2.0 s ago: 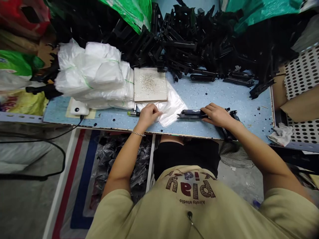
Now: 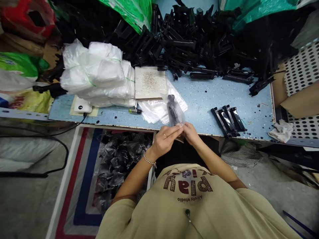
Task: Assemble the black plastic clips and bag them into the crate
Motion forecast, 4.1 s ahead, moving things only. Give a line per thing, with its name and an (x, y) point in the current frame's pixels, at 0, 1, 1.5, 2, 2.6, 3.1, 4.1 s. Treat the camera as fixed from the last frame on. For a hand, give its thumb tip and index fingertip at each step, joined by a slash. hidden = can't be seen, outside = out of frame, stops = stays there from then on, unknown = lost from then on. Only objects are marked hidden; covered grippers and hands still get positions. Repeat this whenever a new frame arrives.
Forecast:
black plastic clip: (220, 122) (198, 128) (192, 118) (172, 119) (176, 116) (152, 155) hidden
black plastic clip: (234, 119) (234, 119) (234, 119) (234, 119) (234, 119) (234, 119) (184, 114)
small clear plastic bag: hidden hidden (169, 110) (164, 110) (176, 113) (152, 148) hidden
left hand: (172, 136)/(181, 129) (158, 129)/(160, 127) (163, 112)/(158, 113) (154, 110)/(162, 105) (168, 135)/(178, 127) (147, 163)/(153, 153) (162, 108)/(160, 110)
right hand: (179, 122)/(179, 126) (201, 122)/(199, 111) (197, 128)/(195, 128) (179, 120)/(173, 127) (182, 121)/(177, 127) (195, 138)/(189, 128) (190, 119)/(183, 124)

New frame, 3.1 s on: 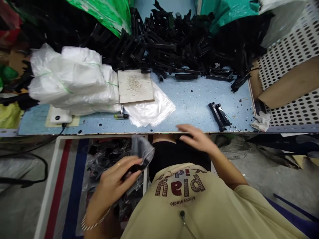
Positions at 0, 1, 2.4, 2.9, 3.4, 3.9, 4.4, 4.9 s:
black plastic clip: (219, 116) (170, 113) (127, 168) hidden hidden hidden hidden hidden
black plastic clip: hidden hidden hidden hidden hidden (186, 89) (190, 106) (184, 101)
small clear plastic bag: hidden (156, 114) (129, 157) hidden hidden hidden hidden hidden
left hand: (138, 167)/(143, 156) (150, 110)/(148, 112) (136, 158)/(137, 150) (134, 113)/(140, 106) (135, 105)/(143, 96) (175, 102)/(172, 90) (196, 104)/(197, 98) (187, 95)/(187, 95)
right hand: (184, 136)/(178, 127) (178, 118)/(172, 124) (169, 122)/(165, 120) (160, 115)/(152, 111) (164, 100)/(157, 98) (185, 92)/(184, 86) (203, 88)/(199, 98) (186, 118)/(187, 124)

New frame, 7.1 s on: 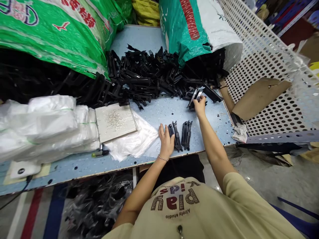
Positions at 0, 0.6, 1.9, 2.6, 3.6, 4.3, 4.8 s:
black plastic clip: (175, 136) hidden (193, 132) stops
black plastic clip: (196, 97) (174, 137) (159, 136) (162, 148) (173, 137) hidden hidden
black plastic clip: hidden (192, 104) (192, 104) (192, 104) (186, 108) (165, 133) (162, 138)
left hand: (174, 133)/(167, 124) (181, 135)/(179, 132) (163, 129)/(162, 130) (169, 137)/(170, 141) (176, 130)/(168, 120) (172, 135)/(162, 125) (165, 128)/(161, 126)
right hand: (194, 97)/(196, 94) (188, 125)/(186, 125) (167, 144)/(171, 154) (169, 130)/(173, 135) (188, 118)/(188, 112) (175, 127)/(175, 135) (168, 158)/(173, 151)

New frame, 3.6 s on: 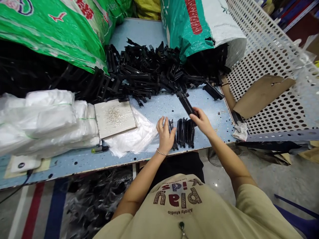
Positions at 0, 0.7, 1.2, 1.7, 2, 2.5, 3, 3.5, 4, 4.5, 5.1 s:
black plastic clip: (173, 133) hidden hidden hidden hidden hidden (185, 131) stops
black plastic clip: (186, 104) (165, 129) (162, 133) (165, 140) (166, 144) (168, 142) (164, 132) (174, 134) stops
black plastic clip: (213, 91) (213, 91) (213, 91) (213, 91) (213, 91) (213, 91) (213, 91) (206, 100) (168, 134) (169, 140) (152, 155)
left hand: (176, 127)/(169, 116) (172, 131)/(162, 121) (165, 123)/(161, 122) (172, 130)/(167, 129) (175, 135)/(171, 133) (174, 139)/(169, 132) (165, 125)/(164, 124) (175, 125)/(171, 116) (173, 133)/(171, 128) (174, 140)/(171, 135) (154, 145)/(160, 152)
right hand: (189, 115)/(189, 109) (175, 122)/(175, 131) (168, 153)/(173, 147) (173, 131)/(178, 130) (174, 138)/(182, 135) (174, 136)/(181, 139) (199, 100)/(199, 97) (208, 107)/(203, 108) (189, 123)/(186, 121) (175, 130)/(178, 141) (160, 165)/(161, 158)

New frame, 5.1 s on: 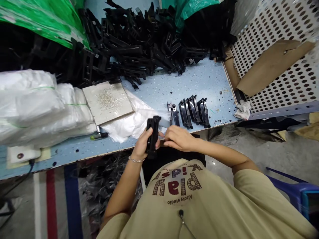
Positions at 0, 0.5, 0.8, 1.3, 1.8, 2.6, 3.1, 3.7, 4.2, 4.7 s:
black plastic clip: (153, 137) (169, 142) (186, 117) (171, 116) (147, 120) (145, 119) (151, 116) (157, 141) (145, 134) hidden
small clear plastic bag: hidden hidden (159, 115) (155, 120) (145, 122) (143, 124) (145, 123) (146, 123) (153, 127) hidden
left hand: (153, 128)/(160, 135) (157, 131)/(159, 133) (166, 120)/(166, 124) (154, 124)/(156, 126) (153, 128)/(144, 124) (149, 127)/(142, 125) (147, 127)/(140, 126) (150, 132)/(148, 117) (165, 150)/(170, 137) (107, 171)/(103, 164)
right hand: (162, 147)/(162, 141) (178, 146)/(175, 137) (188, 128)/(185, 125) (177, 128)/(173, 125) (157, 129)/(155, 129) (158, 127)/(159, 128) (159, 124)/(160, 126) (173, 140)/(168, 149) (158, 147)/(158, 139) (171, 130)/(168, 125)

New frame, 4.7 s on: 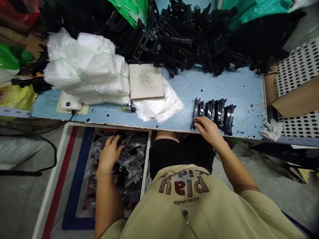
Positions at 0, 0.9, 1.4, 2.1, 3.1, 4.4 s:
black plastic clip: (210, 110) (210, 110) (210, 110) (210, 110) (210, 110) (188, 125)
black plastic clip: (198, 112) (192, 114) (171, 117) (175, 111) hidden hidden
small clear plastic bag: hidden (164, 108) (164, 108) (175, 107) hidden hidden
left hand: (131, 140)/(129, 133) (155, 108)/(155, 108) (156, 112)/(160, 102) (165, 127)/(174, 117) (153, 142)/(152, 145) (170, 119)/(174, 112)
right hand: (195, 124)/(193, 119) (199, 122)/(201, 112) (182, 120)/(176, 125) (179, 116)/(177, 120) (179, 116)/(181, 116) (193, 134)/(188, 123)

